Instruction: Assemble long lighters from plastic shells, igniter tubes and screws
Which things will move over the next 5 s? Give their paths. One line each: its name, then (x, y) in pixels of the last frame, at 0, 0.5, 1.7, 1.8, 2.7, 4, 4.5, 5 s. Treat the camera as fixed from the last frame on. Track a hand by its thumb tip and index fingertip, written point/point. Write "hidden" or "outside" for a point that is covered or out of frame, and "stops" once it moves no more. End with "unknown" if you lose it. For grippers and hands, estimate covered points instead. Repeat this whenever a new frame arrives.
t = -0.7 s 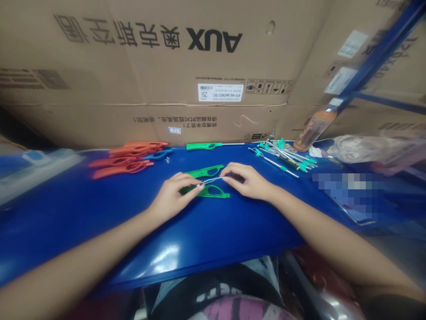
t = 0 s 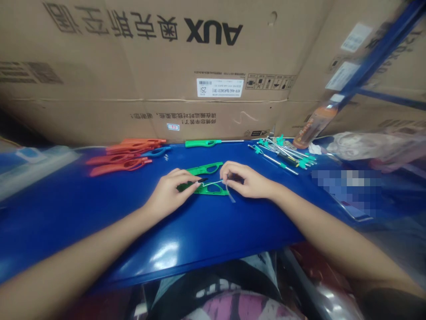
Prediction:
metal igniter tube with wire: (228, 181) (234, 189) (233, 188) (233, 188) (234, 185) (241, 183) stops
left hand: (200, 185)/(202, 182) (201, 189)/(205, 186) (201, 191)/(207, 193) (202, 194)/(208, 193) (200, 198)/(208, 190) stops
right hand: (226, 182)/(225, 184) (228, 192)/(225, 194) (228, 192)/(225, 193) (228, 192)/(225, 193) (229, 192)/(228, 188) (229, 186)/(225, 190) (229, 187)/(227, 190) (229, 189)/(231, 190)

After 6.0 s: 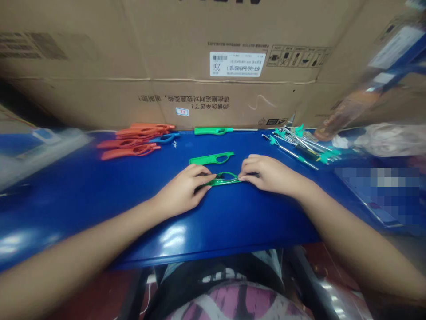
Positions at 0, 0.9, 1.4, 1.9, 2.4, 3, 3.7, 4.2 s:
right hand: (240, 179)/(243, 183) (241, 184)/(242, 179) (243, 183)/(241, 185) (236, 185)/(236, 184) (236, 187)/(239, 186) (233, 187)/(236, 186) (232, 182)/(236, 182) (232, 179)/(234, 173)

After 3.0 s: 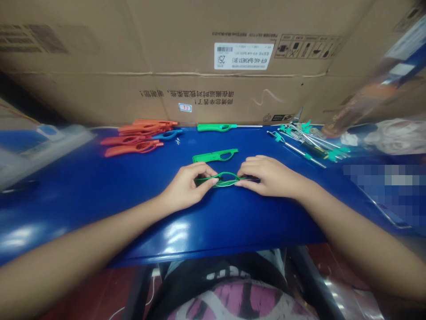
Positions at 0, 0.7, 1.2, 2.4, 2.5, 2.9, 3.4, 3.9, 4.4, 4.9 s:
left hand: (218, 179)/(217, 180) (216, 177)/(218, 175) (215, 175)/(220, 171) (217, 185)/(226, 180) stops
right hand: (237, 185)/(241, 183) (237, 179)/(240, 180) (237, 177)/(238, 171) (236, 182)/(241, 181) (236, 181)/(240, 181) (235, 179)/(236, 181) stops

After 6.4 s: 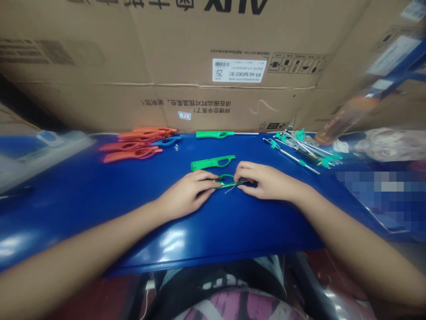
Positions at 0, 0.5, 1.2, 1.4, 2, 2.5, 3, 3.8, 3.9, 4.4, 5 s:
green lighter shell half: (220, 182) (221, 182) (220, 182) (220, 182) (219, 181) (217, 180) (217, 180) (218, 181) (219, 181) (218, 181) (211, 185)
metal igniter tube with wire: (251, 181) (256, 177) (258, 179) (258, 179) (262, 181) (268, 178) stops
small teal plastic trigger: hidden hidden hidden hidden hidden hidden (272, 144) (280, 137) (280, 134) (235, 164) (221, 182)
left hand: (214, 190)/(224, 188) (212, 191)/(222, 186) (210, 189)/(220, 185) (208, 189)/(220, 185) (208, 187)/(221, 184) (209, 187)/(221, 178) (209, 188)/(222, 179) (209, 190)/(225, 183) (209, 190)/(224, 182) (216, 185)/(219, 174) (219, 190)/(216, 188)
right hand: (242, 187)/(236, 186) (242, 177)/(242, 180) (239, 180)/(243, 181) (239, 180)/(243, 181) (239, 181)/(247, 178) (273, 146)/(274, 143) (273, 148)/(271, 142) (266, 137)/(269, 137) (268, 134)/(271, 134) (239, 165)/(236, 160) (225, 180)/(227, 186)

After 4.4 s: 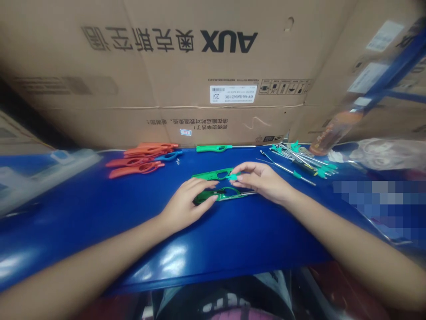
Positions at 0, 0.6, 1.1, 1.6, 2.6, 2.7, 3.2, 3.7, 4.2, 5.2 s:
green lighter shell half: (217, 194) (211, 198) (217, 195) (216, 197) (215, 202) stops
small teal plastic trigger: (232, 178) (220, 195) (230, 188) (226, 195) (225, 198) (225, 197) (225, 198) (225, 198) (224, 201) (220, 200)
left hand: (215, 198)/(218, 187) (218, 203)/(216, 201) (215, 201)/(218, 192) (214, 203)/(219, 196) (214, 208)/(220, 198) (214, 208)/(220, 198) (213, 208)/(221, 199) (214, 208)/(220, 198) (217, 202)/(221, 201) (219, 202)/(218, 202)
right hand: (236, 178)/(234, 174) (223, 193)/(225, 199) (236, 188)/(236, 191) (234, 196)/(233, 200) (233, 199)/(233, 204) (233, 199)/(234, 203) (235, 199)/(235, 204) (235, 200)/(236, 204) (230, 207)/(233, 206) (228, 211)/(216, 195)

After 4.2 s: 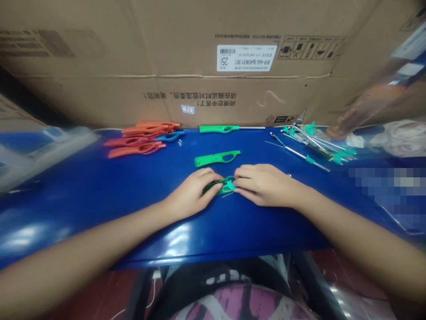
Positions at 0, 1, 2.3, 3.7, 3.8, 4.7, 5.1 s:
green lighter shell half: (220, 187) (219, 185) (219, 187) (227, 179) (227, 179) (231, 179) (231, 178)
small teal plastic trigger: (230, 185) (225, 183) (229, 184) (234, 178) stops
left hand: (222, 185)/(227, 184) (224, 186)/(223, 185) (219, 183)/(227, 185) (219, 191)/(228, 177) (219, 192)/(231, 177) (220, 197)/(237, 182) unknown
right hand: (236, 191)/(239, 190) (233, 195)/(221, 178) (235, 189)/(225, 178) (266, 148)/(260, 143) (280, 139)/(274, 138) (317, 144)/(308, 139) (317, 145)/(314, 144)

